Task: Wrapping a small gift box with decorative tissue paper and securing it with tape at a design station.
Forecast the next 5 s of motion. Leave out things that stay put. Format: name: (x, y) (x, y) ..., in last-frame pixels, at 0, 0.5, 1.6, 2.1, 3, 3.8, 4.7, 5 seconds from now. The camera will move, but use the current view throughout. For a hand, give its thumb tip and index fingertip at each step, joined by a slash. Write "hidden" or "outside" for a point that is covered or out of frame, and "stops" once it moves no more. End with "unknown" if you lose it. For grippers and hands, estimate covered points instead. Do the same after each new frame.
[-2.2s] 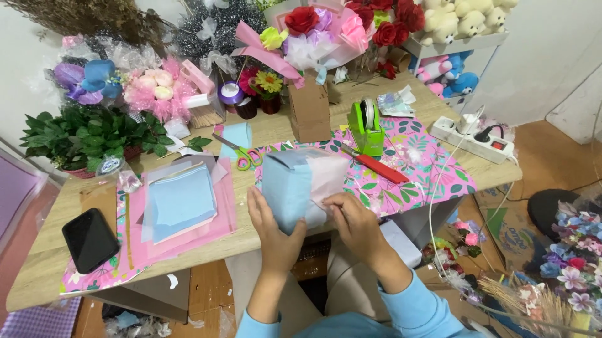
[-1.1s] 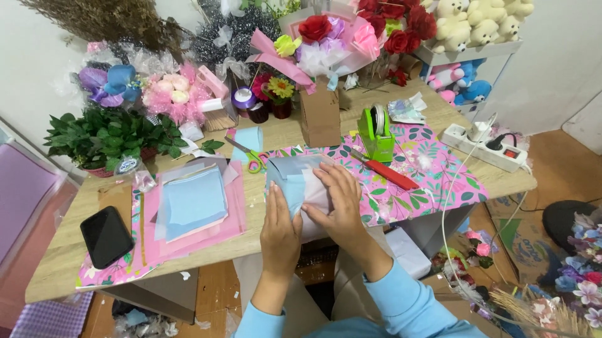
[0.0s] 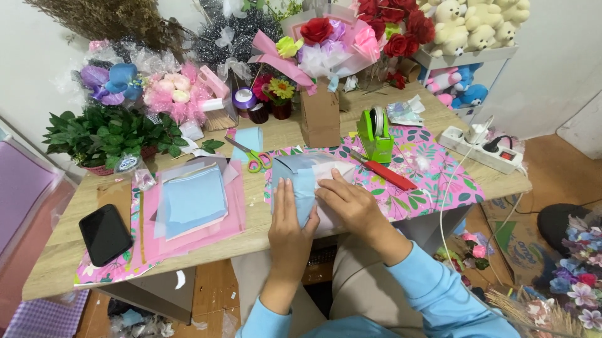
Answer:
small gift box wrapped in pink and pale blue tissue: (311, 190) (316, 187) (286, 190) (282, 178) stops
light blue tissue paper sheet: (294, 186) (305, 179) (345, 185) (316, 203) (309, 218) (296, 225) (312, 185) (315, 205)
left hand: (313, 205)/(288, 183) (319, 207)/(308, 175) (267, 208)/(292, 196) (296, 246)/(275, 215) (326, 246)/(331, 258) (298, 252)/(302, 256) (305, 207)/(266, 181) (299, 207)/(261, 180)
right hand: (325, 195)/(319, 192) (333, 196)/(330, 192) (395, 168)/(395, 166) (356, 227)/(357, 223) (340, 245)/(342, 248) (419, 173)/(422, 170) (326, 189)/(329, 187) (326, 204)/(324, 200)

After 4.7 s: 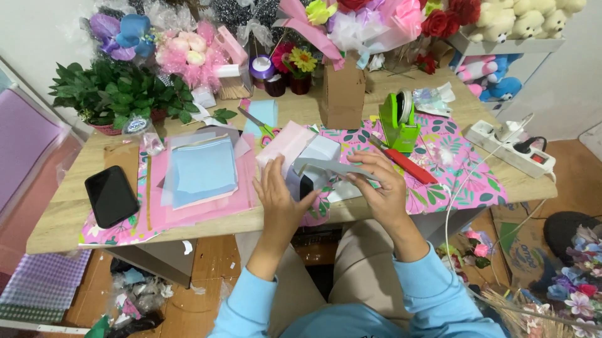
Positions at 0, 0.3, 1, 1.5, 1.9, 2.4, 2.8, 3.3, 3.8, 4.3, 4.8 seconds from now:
small gift box wrapped in pink and pale blue tissue: (298, 161) (300, 160) (309, 164) stops
light blue tissue paper sheet: (332, 170) (333, 191) (330, 154) (351, 104) (323, 228) (345, 249) (336, 260) (305, 221) (270, 209) (245, 222) (210, 167)
left hand: (321, 192)/(282, 160) (314, 191)/(276, 159) (314, 191)/(298, 164) (312, 188)/(292, 159) (298, 196)/(308, 199) (330, 236)/(342, 227) (333, 232)/(341, 240) (265, 197)/(273, 203) (220, 186)/(230, 185) (210, 195)/(219, 204) (180, 152)/(171, 137)
right hand: (347, 176)/(350, 174) (345, 192)/(344, 188) (347, 140)/(347, 140) (365, 117)/(376, 110) (356, 229)/(337, 233) (353, 236)/(357, 200) (355, 248)/(352, 247) (438, 158)/(435, 151) (439, 153)/(449, 148) (429, 152)/(467, 129) (431, 146)/(454, 132)

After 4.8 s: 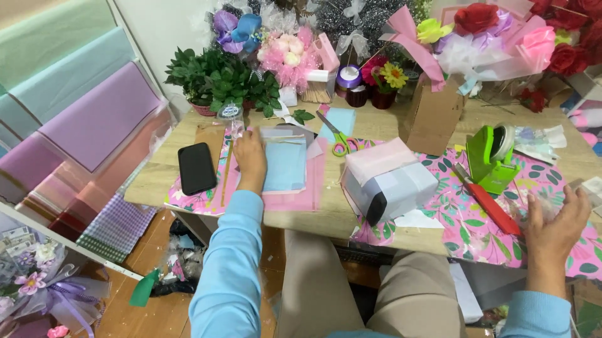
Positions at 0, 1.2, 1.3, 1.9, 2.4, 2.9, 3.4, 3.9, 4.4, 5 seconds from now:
small gift box wrapped in pink and pale blue tissue: (388, 180) (395, 201) (394, 202) (388, 199) (410, 196) (421, 199) (419, 202) (421, 200) stops
left hand: (261, 144)/(257, 129) (373, 208)/(360, 173) (370, 210)/(359, 174) (348, 182)/(350, 178) (386, 232)/(375, 218) (387, 230)/(382, 227) (391, 249)/(390, 248) (401, 258)/(404, 257) (399, 246)/(398, 249) (394, 236)/(394, 237)
right hand: (534, 196)/(569, 186) (415, 231)/(447, 201) (419, 234)/(440, 205) (399, 254)/(438, 209) (441, 231)/(454, 227) (417, 228)/(425, 217) (411, 228)/(419, 220) (418, 230)/(426, 230) (430, 229)/(434, 232) (432, 234)/(432, 236)

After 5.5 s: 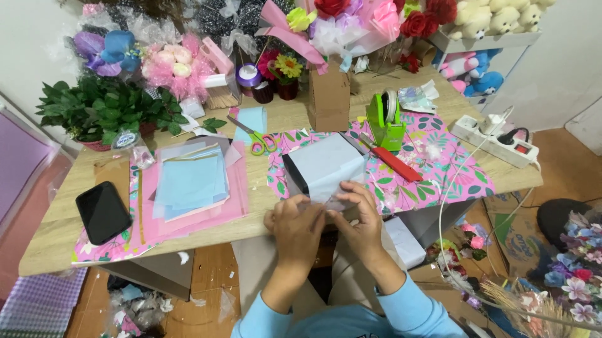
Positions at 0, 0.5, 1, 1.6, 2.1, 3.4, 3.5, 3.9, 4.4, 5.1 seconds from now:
left hand: (324, 212)/(321, 209) (318, 203)/(313, 206) (316, 202)/(313, 206) (315, 204)/(314, 208) (290, 193)/(290, 195) (295, 194)/(297, 198) (298, 194)/(300, 198) (299, 202)/(301, 205) (301, 201)/(301, 204) (298, 190)/(302, 195)
right hand: (326, 211)/(337, 196) (328, 196)/(330, 194) (328, 208)/(331, 209) (322, 215)/(324, 213) (353, 203)/(358, 193) (387, 150)/(399, 138) (349, 182)/(349, 173) (329, 185)/(320, 184) (328, 189)/(330, 188) (331, 189)/(329, 184)

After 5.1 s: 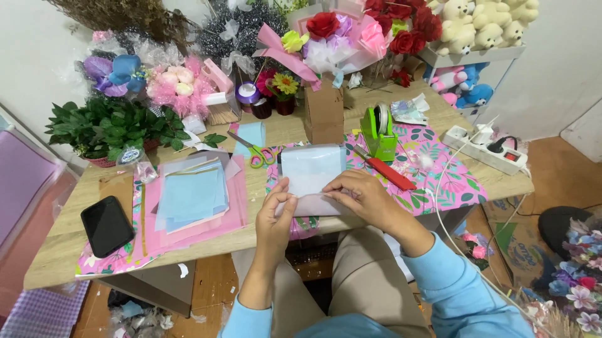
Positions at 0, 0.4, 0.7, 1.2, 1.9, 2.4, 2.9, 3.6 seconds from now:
small gift box wrapped in pink and pale blue tissue: (313, 179) (313, 172) (311, 166) (314, 164) (313, 165) (315, 165) (313, 166) (306, 166)
left hand: (294, 197)/(298, 202) (302, 186)/(302, 185) (317, 201)/(314, 176) (342, 164)/(327, 171) (335, 158)/(328, 163) (264, 106)/(300, 134) (282, 182)/(278, 170) (279, 179)/(272, 168)
right hand: (325, 195)/(323, 191) (334, 184)/(333, 183) (335, 181)/(331, 178) (335, 189)/(333, 188) (339, 190)/(338, 189) (402, 164)/(404, 159) (417, 158)/(425, 153) (346, 188)/(350, 161)

